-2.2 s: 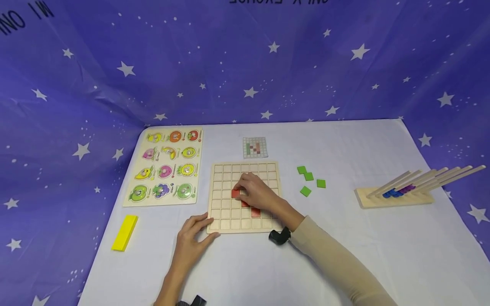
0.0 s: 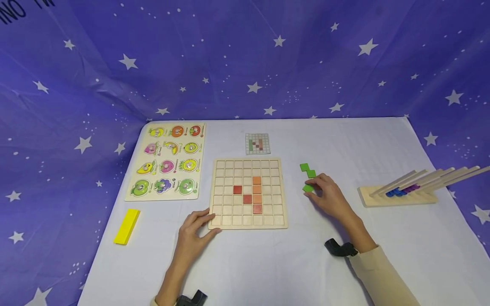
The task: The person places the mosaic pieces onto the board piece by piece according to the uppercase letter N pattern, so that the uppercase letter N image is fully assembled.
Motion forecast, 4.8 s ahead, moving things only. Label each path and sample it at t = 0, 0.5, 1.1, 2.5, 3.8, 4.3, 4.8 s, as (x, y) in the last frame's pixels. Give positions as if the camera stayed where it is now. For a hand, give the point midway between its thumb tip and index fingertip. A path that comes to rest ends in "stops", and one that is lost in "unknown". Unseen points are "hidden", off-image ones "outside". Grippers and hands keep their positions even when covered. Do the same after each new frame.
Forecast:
green square mosaic tile: (308, 189) (309, 187) (301, 184) (253, 185) (229, 179) stops
right hand: (306, 190) (307, 191) (300, 187) (251, 187) (226, 180) stops

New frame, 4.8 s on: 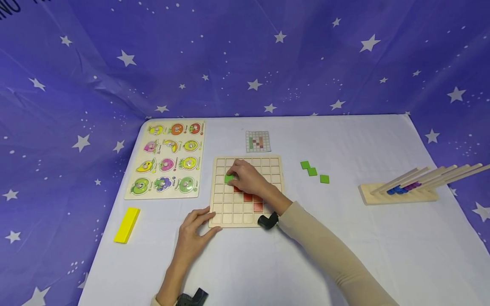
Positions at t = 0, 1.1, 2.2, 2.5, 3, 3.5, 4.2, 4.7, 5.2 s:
green square mosaic tile: (305, 165) (305, 165) (305, 165) (305, 165) (300, 166) (275, 173) (239, 185) (231, 186) (229, 187)
right hand: (226, 180) (270, 170) (303, 166) (302, 167) (299, 168) (272, 176) (236, 188) (227, 189) (225, 189)

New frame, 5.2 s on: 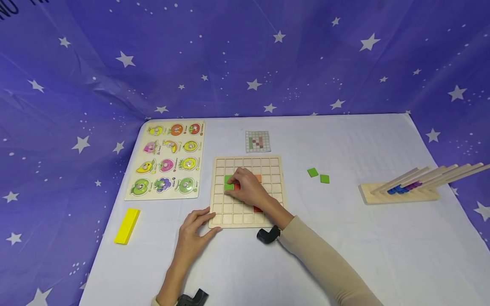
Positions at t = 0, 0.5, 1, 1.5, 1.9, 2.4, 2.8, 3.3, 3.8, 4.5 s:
green square mosaic tile: (312, 173) (312, 173) (312, 173) (312, 173) (312, 173) (312, 173) (312, 172) (311, 174) (310, 175) (281, 176)
right hand: (225, 190) (225, 190) (225, 189) (238, 183) (274, 173) (303, 170) (307, 172) (308, 174) (308, 176) (278, 177)

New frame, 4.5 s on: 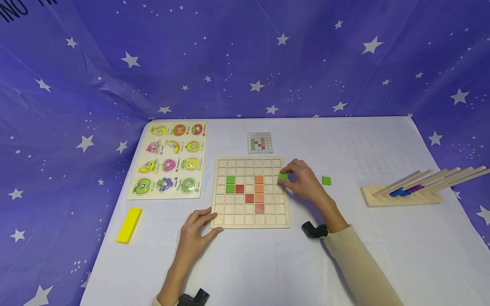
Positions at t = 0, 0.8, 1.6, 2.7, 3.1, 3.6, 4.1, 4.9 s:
green square mosaic tile: (283, 177) (247, 189) (230, 197) stops
right hand: (280, 178) (242, 192) (226, 199) (224, 201) (245, 191) (289, 178) (316, 178) (322, 181)

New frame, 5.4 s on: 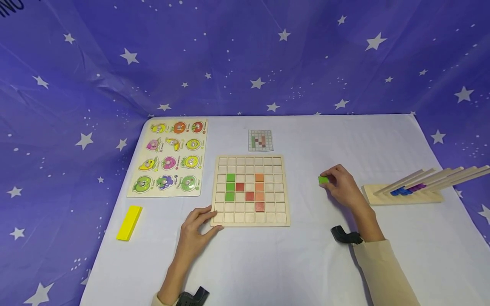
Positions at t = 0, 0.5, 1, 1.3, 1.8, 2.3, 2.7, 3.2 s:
green square mosaic tile: (323, 180) (322, 181) (301, 181) (280, 186) (252, 193) (232, 203) (229, 205) (229, 207)
right hand: (322, 181) (321, 182) (300, 183) (277, 189) (249, 196) (229, 206) (226, 208) (225, 209)

